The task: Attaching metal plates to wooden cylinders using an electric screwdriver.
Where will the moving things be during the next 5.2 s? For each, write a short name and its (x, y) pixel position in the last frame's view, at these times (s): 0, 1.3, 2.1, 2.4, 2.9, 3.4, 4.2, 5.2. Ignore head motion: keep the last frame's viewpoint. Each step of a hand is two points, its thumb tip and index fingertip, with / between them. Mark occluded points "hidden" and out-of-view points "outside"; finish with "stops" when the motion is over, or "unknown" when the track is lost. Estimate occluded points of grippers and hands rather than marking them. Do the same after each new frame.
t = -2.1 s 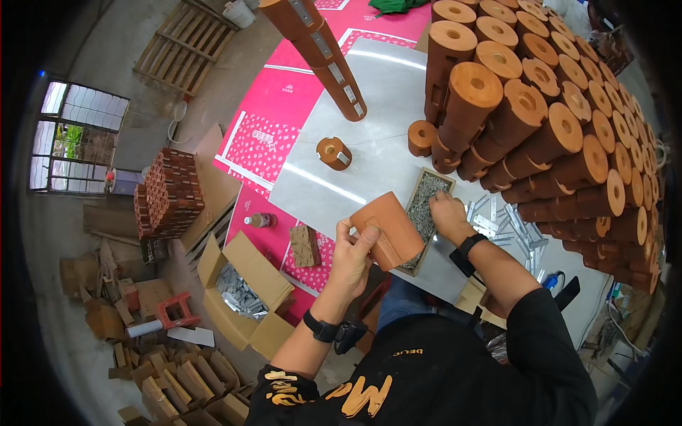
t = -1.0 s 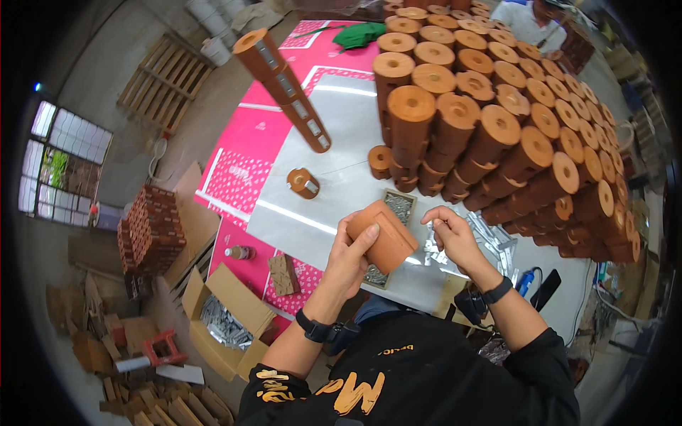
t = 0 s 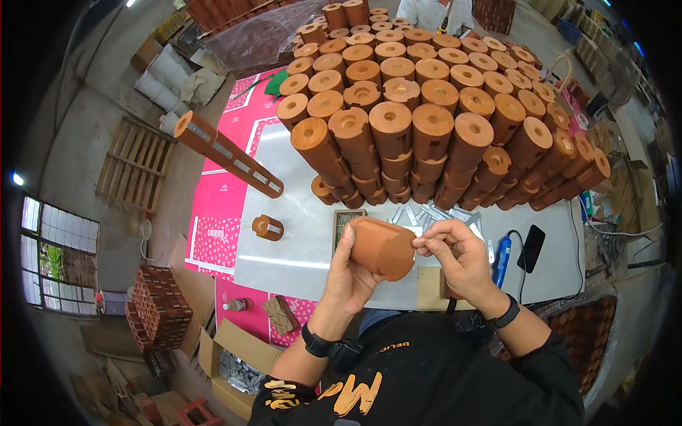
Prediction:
reddish wooden cylinder: (382, 248) (392, 255) (402, 252) (402, 247) (410, 261) (418, 263) (410, 251) (411, 245)
small metal screw: (415, 246) (414, 243) (422, 241) (421, 233) hidden hidden (435, 225) (437, 236)
left hand: (345, 227)/(374, 221) (413, 274)/(372, 233) (418, 269)/(383, 240) (424, 271)/(394, 230) (403, 246)/(401, 223) (400, 227)/(417, 226) (386, 220)/(411, 223) (383, 216)/(407, 219)
right hand: (431, 240)/(425, 236) (420, 244)/(419, 232) (423, 243)/(429, 233) (427, 231)/(431, 226) (405, 215)/(416, 221) (414, 215)/(416, 224) (441, 228)/(439, 224) (446, 243)/(450, 236)

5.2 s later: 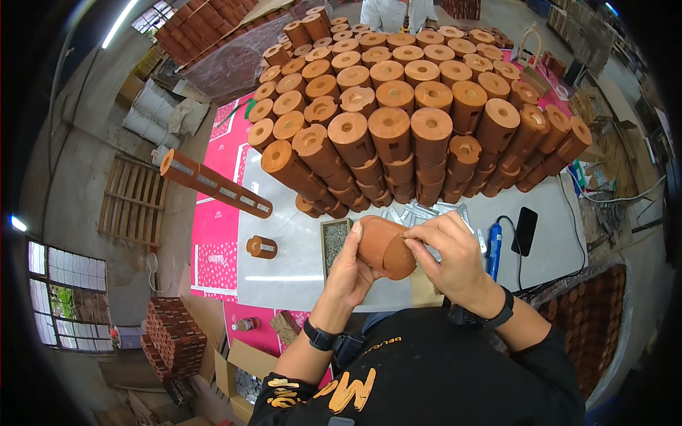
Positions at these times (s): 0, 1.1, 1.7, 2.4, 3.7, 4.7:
reddish wooden cylinder: (386, 247) (402, 265) stops
small metal screw: (403, 236) (405, 255) stops
left hand: (354, 224)/(381, 223) (375, 229)/(405, 242) (370, 224)/(402, 241) (375, 230)/(405, 244) stops
right hand: (413, 242)/(414, 234) (417, 253)/(414, 249) (420, 257)/(411, 249) (418, 259)/(410, 247) (420, 262)/(411, 253) (419, 261)/(412, 253)

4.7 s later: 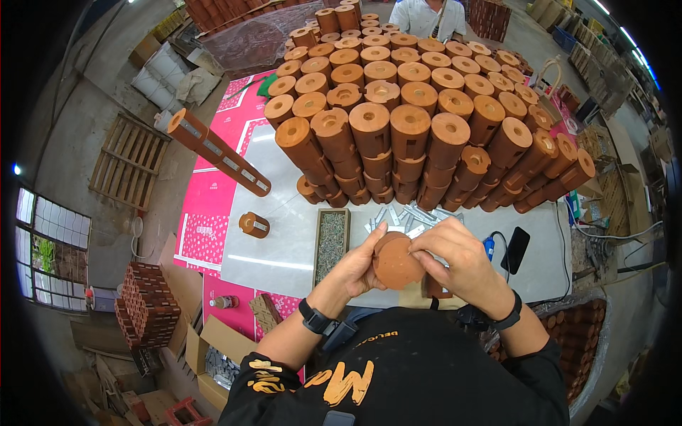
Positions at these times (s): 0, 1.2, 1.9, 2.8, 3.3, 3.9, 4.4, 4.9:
reddish wooden cylinder: (397, 260) (375, 242) (383, 154) (371, 204) (399, 193) (425, 208) (437, 213) (445, 230)
orange-brown wooden cylinder: (448, 140) (448, 140) (448, 140) (449, 142) (460, 179) (483, 182) (483, 189) (500, 189)
left hand: (379, 223)/(404, 241) (389, 235)/(366, 205) (386, 133)/(374, 111) (388, 232)/(347, 175) (409, 227)/(380, 161) (433, 242)/(416, 182) (444, 247)/(431, 187) (445, 263)/(462, 203)
right hand: (422, 257)/(417, 248) (440, 221)/(440, 214) (464, 235)/(466, 229) (432, 161)/(468, 134) (453, 199)/(481, 153) (509, 187)/(459, 184) (509, 195)/(453, 195) (524, 196)/(474, 184)

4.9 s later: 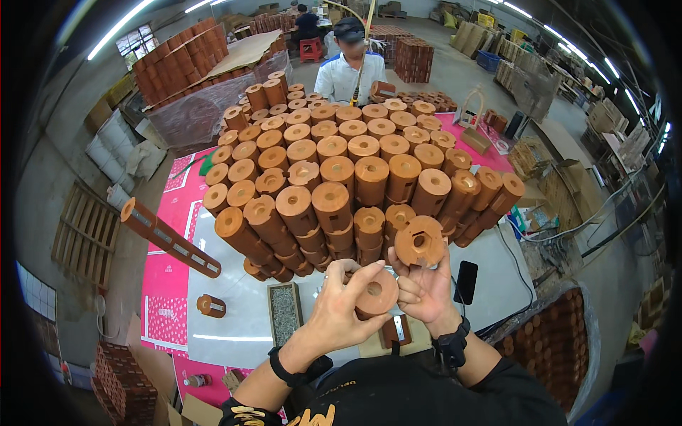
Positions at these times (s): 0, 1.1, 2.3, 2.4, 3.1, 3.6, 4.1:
reddish wooden cylinder: (374, 291) (337, 277) (297, 326) (296, 326) (324, 328) (332, 338) (331, 338)
orange-brown wooden cylinder: (420, 242) (385, 256) (368, 299) (368, 299) (372, 305) stops
left hand: (383, 318)/(383, 265) (354, 300)/(318, 249) (310, 341)/(291, 324) (310, 343)/(291, 326) (338, 345)/(307, 308) (346, 349)/(319, 324) (345, 348)/(319, 324)
right hand: (450, 238)/(397, 242) (391, 279)/(408, 230) (367, 317)/(374, 289) (368, 316)/(375, 288) (399, 277)/(398, 269) (383, 306)/(385, 303) (388, 311)/(389, 301)

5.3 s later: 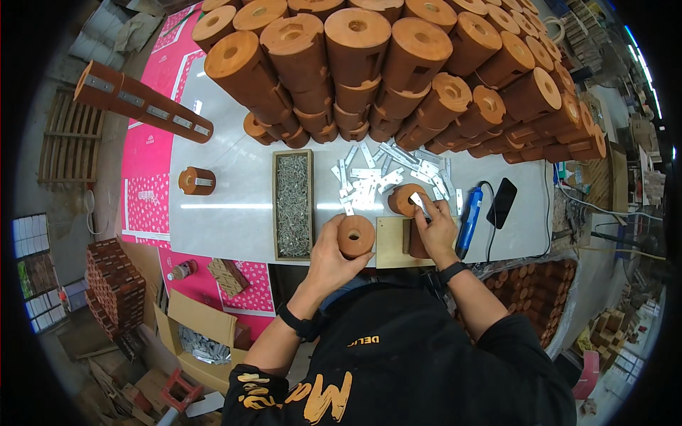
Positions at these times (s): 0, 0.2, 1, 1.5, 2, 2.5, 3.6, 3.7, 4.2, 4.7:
reddish wooden cylinder: (355, 236) (355, 236) (359, 231) (405, 208) (442, 189) (444, 190) (338, 226) (340, 237) (359, 239) (361, 242)
flat silver metal plate: (420, 203) (420, 203) (426, 203) (450, 206) (476, 196) (477, 196) (430, 205) (423, 202) (417, 201) (417, 200)
left hand: (368, 253)/(342, 215) (369, 253)/(343, 215) (376, 250)/(347, 211) (417, 233)/(388, 165) (438, 211)/(439, 132) (439, 208)/(441, 133) (355, 245)/(320, 201) (355, 256)/(323, 214) (373, 259)/(345, 217) (373, 261)/(347, 219)
right hand: (418, 209)/(422, 196) (418, 208)/(422, 196) (424, 205)/(430, 197) (446, 209)/(460, 191) (467, 199)/(485, 175) (468, 197)/(485, 172) (427, 209)/(429, 198) (421, 205)/(423, 195) (416, 206)/(417, 195) (416, 207)/(416, 195)

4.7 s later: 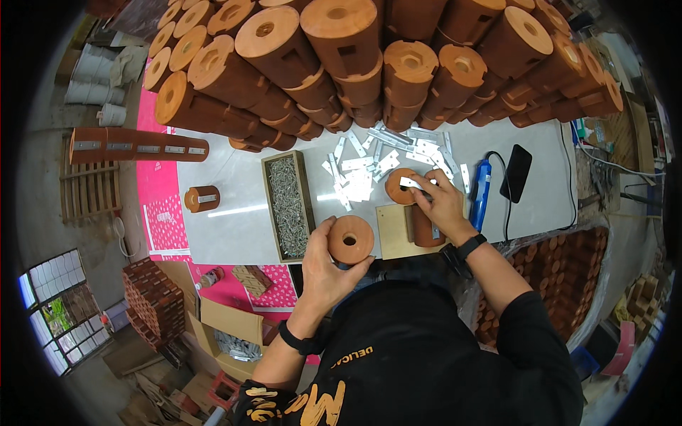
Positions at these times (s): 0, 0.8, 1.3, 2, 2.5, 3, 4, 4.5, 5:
reddish wooden cylinder: (350, 240) (349, 239) (349, 238) (349, 237) (350, 236) (352, 233) (352, 233) (348, 232) (378, 223)
flat silver metal plate: (415, 184) (415, 184) (415, 184) (414, 184) (416, 183) (415, 184) (418, 186) (418, 186) (409, 222)
right hand: (414, 192)/(413, 178) (416, 191)/(414, 178) (415, 191)/(414, 178) (414, 191)/(415, 178) (415, 191)/(416, 177) (416, 192)/(415, 178) (414, 191)/(421, 179) (415, 192)/(421, 180) (403, 229)/(414, 207)

